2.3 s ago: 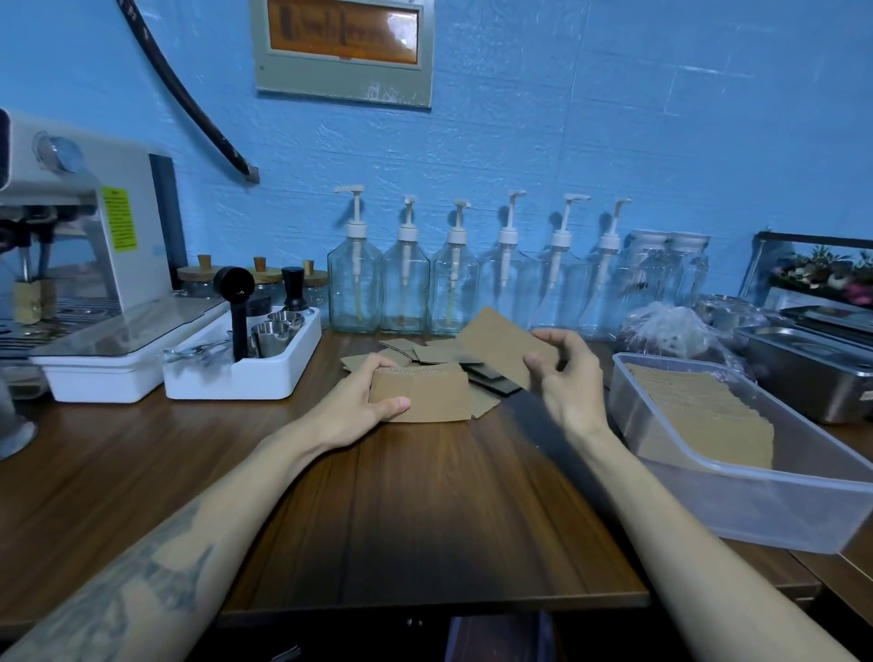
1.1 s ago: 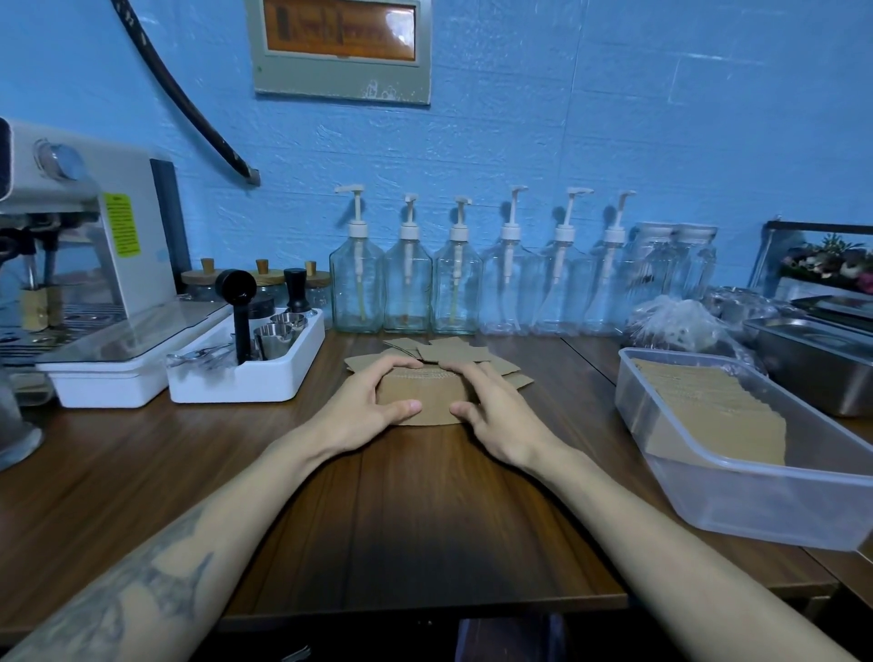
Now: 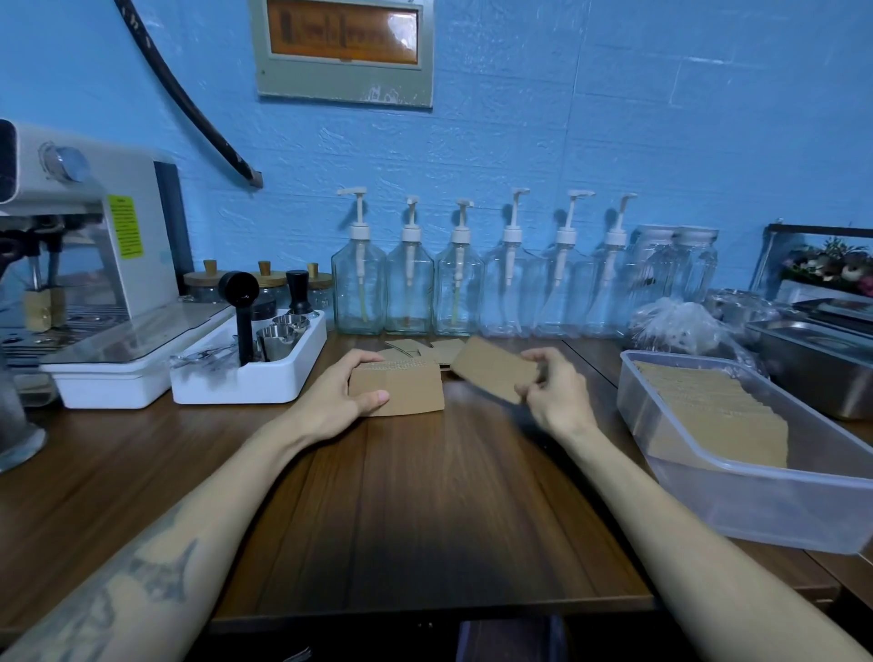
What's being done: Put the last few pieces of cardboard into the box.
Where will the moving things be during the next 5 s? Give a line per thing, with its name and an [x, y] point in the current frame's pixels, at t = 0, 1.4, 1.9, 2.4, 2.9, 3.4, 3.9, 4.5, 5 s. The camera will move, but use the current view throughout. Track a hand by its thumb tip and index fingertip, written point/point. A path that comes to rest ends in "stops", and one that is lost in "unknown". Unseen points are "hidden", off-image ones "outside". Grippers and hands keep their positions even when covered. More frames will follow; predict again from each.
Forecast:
stack of brown cardboard sleeves: [398, 388] [394, 387] [373, 375] [374, 376] [374, 376] [375, 377] [377, 376] [372, 380] [381, 379]
brown cardboard sleeve: hidden hidden hidden hidden [445, 383] [451, 350] [383, 373] hidden hidden
left hand: [388, 392]/[386, 359] [386, 393]/[384, 354] [366, 380]/[360, 349] [368, 380]/[362, 349] [367, 381]/[360, 350] [367, 382]/[360, 352] [377, 370]/[363, 347] [375, 388]/[370, 353] [372, 385]/[366, 353]
right hand: [524, 389]/[525, 359] [446, 381]/[452, 357] [441, 353]/[444, 331] [436, 373]/[434, 338] [450, 387]/[455, 355] [455, 341]/[457, 330] [403, 377]/[412, 376] [390, 378]/[388, 340] [471, 361]/[476, 347]

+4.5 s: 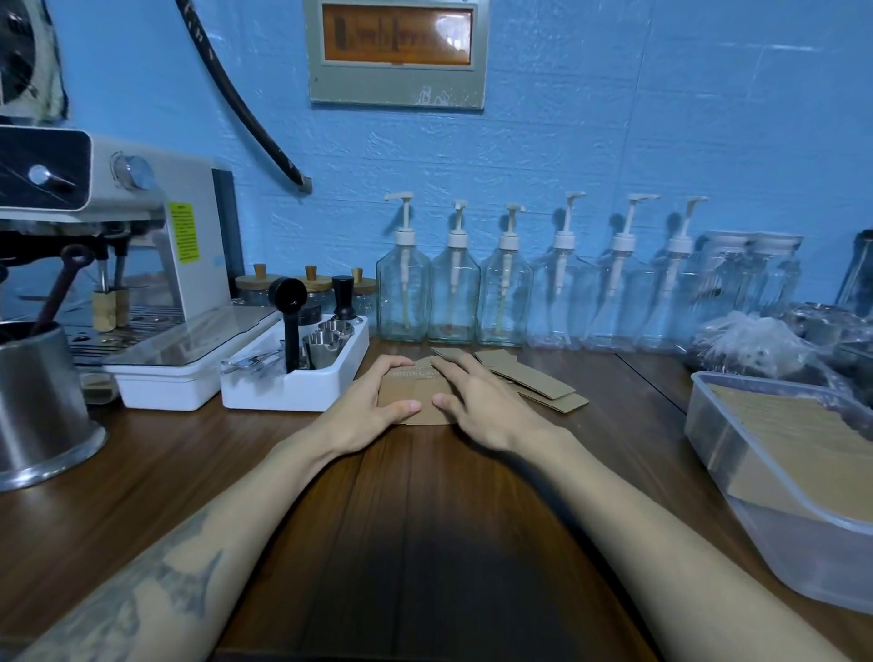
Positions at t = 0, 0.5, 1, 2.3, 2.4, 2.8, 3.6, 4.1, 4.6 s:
brown cardboard sleeve: [532, 379] [516, 372] [502, 382] [432, 396] [430, 396] hidden hidden hidden hidden
brown cardboard sleeve: [561, 400] [561, 400] [561, 400] [561, 400] [561, 400] [561, 400] [561, 400] [561, 400] [516, 387]
left hand: [420, 402]/[415, 365] [417, 398]/[411, 365] [417, 399]/[411, 366] [426, 402]/[409, 361] [423, 404]/[409, 360] [425, 404]/[406, 337] [418, 400]/[425, 348] [414, 399]/[421, 356] [415, 399]/[416, 354]
right hand: [435, 392]/[434, 351] [520, 376]/[525, 361] [524, 392]/[526, 384] [445, 396]/[475, 360] [439, 403]/[469, 341] [433, 398]/[437, 352] [441, 393]/[437, 348] [516, 388]/[532, 375] [523, 417]/[521, 382]

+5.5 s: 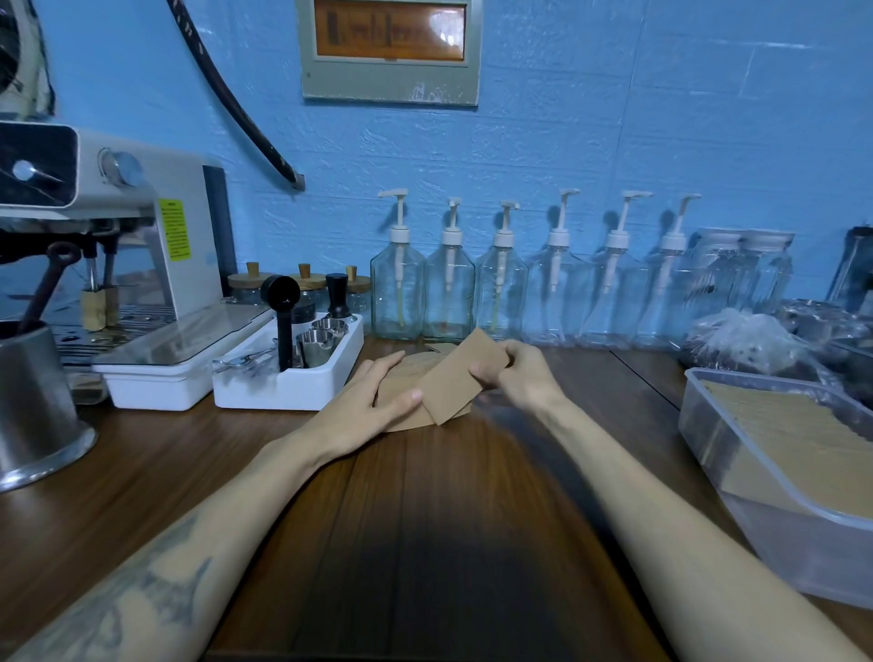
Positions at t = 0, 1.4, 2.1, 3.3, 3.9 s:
brown cardboard sleeve: hidden [501, 362] [494, 369] [511, 383] [421, 397]
right hand: [473, 368]/[480, 361] [490, 389]/[495, 372] [499, 381]/[500, 372] [527, 398]/[524, 367] [439, 388]/[423, 356]

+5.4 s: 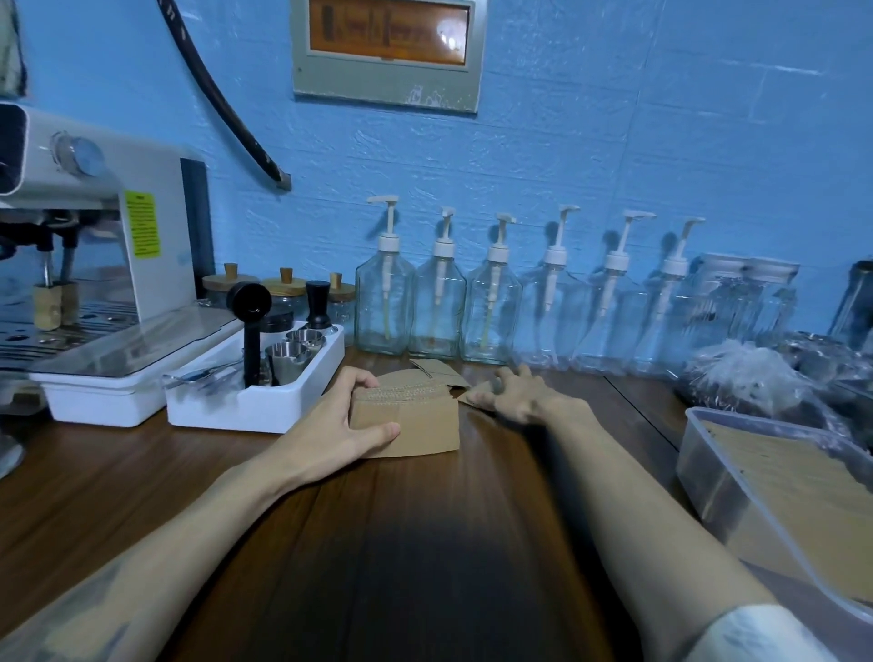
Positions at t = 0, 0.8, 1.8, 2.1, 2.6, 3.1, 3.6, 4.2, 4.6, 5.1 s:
stack of brown cardboard sleeves: [406, 420] [406, 421] [406, 420] [390, 420] [399, 423] [400, 426] [493, 411] [513, 414] stops
brown cardboard sleeve: [483, 397] [502, 437] [500, 395] [453, 400] hidden hidden hidden hidden hidden hidden
brown cardboard sleeve: hidden hidden hidden hidden hidden hidden hidden [440, 375] [445, 380] [437, 353]
left hand: [399, 422]/[380, 389] [399, 427]/[379, 393] [396, 427]/[389, 381] [402, 421]/[389, 379] [402, 448]/[388, 388] [411, 443]/[394, 387] [397, 432]/[382, 387] [439, 362]/[418, 341] [461, 376]/[421, 351] [422, 348]/[417, 323]
right hand: [469, 392]/[494, 375] [481, 438]/[517, 430] [502, 381]/[503, 360] [465, 404]/[468, 347] [405, 436]/[425, 351] [404, 422]/[399, 380] [494, 408]/[499, 380] [511, 410]/[518, 381] stops

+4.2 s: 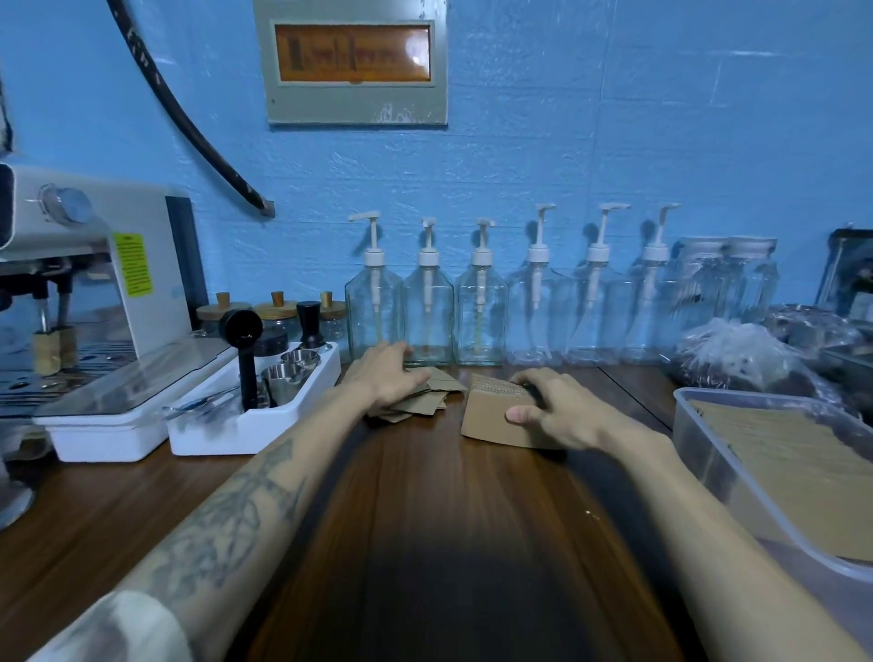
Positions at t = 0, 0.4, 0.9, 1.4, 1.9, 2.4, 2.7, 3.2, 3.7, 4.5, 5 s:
stack of brown cardboard sleeves: [507, 412] [507, 412] [507, 413] [506, 413] [505, 412] [493, 419] [480, 421] [471, 421] [494, 414] [496, 413] [479, 420]
brown cardboard sleeve: [434, 381] [441, 385] [429, 360] [389, 399] [423, 427] [446, 431] [463, 430] hidden hidden hidden hidden
brown cardboard sleeve: hidden hidden hidden hidden hidden hidden hidden hidden [411, 389] [376, 388] [389, 412]
left hand: [431, 368]/[410, 350] [455, 381]/[416, 360] [414, 357]/[407, 333] [371, 408]/[362, 385] [422, 416]/[431, 396] [439, 429]/[437, 393] [465, 431]/[433, 360] [454, 432]/[434, 364] [413, 392]/[386, 370] [378, 407]/[367, 367] [391, 385]/[388, 355]
right hand: [505, 409]/[510, 379] [508, 408]/[512, 378] [506, 409]/[512, 377] [504, 411]/[512, 380] [501, 413]/[508, 379] [490, 415]/[482, 385] [480, 386]/[462, 384] [464, 422]/[472, 386] [490, 412]/[497, 377] [489, 413]/[499, 378] [476, 421]/[476, 381]

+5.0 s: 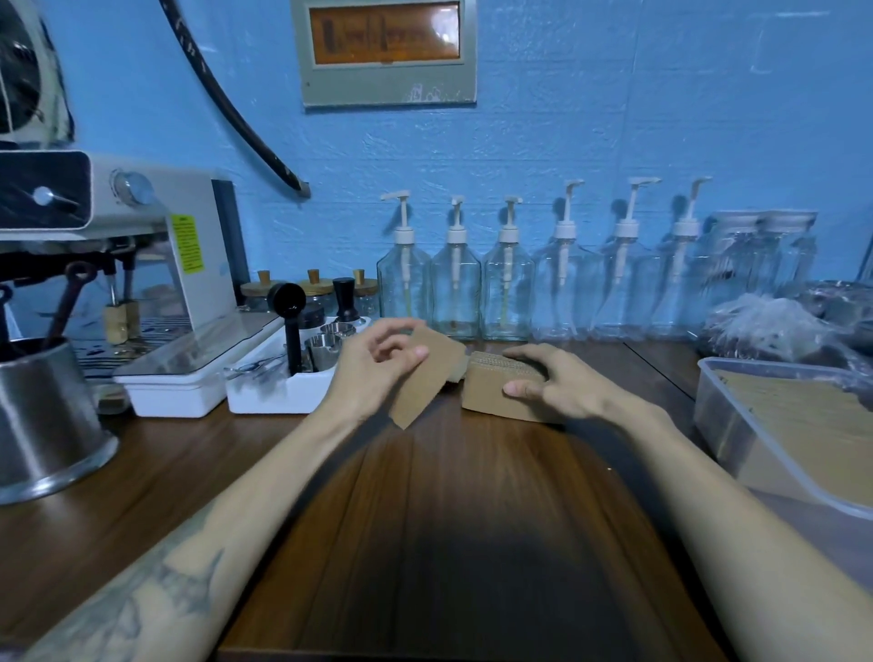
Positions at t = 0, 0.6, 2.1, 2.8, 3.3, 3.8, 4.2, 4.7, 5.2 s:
stack of brown cardboard sleeves: [506, 386] [512, 387] [526, 384] [528, 384] [527, 386] [526, 385] [529, 387] [521, 385] [514, 391]
brown cardboard sleeve: [424, 375] [482, 397] hidden hidden hidden hidden hidden hidden hidden
brown cardboard sleeve: hidden hidden [455, 365] [415, 365] [421, 371] [461, 384] [460, 400] [500, 397] hidden
left hand: [425, 350]/[423, 323] [482, 403]/[470, 330] [463, 376]/[434, 353] [403, 381]/[394, 347] [380, 358]/[389, 340] [465, 371]/[467, 334] [462, 392]/[470, 364] [507, 398]/[449, 335] [506, 395]/[475, 350]
right hand: [504, 387]/[504, 351] [505, 345]/[497, 350] [518, 378]/[526, 349] [518, 381]/[526, 350] [517, 383]/[516, 348] [526, 380]/[511, 348] [520, 354]/[510, 351] [522, 330]/[499, 352] [502, 377]/[505, 347]

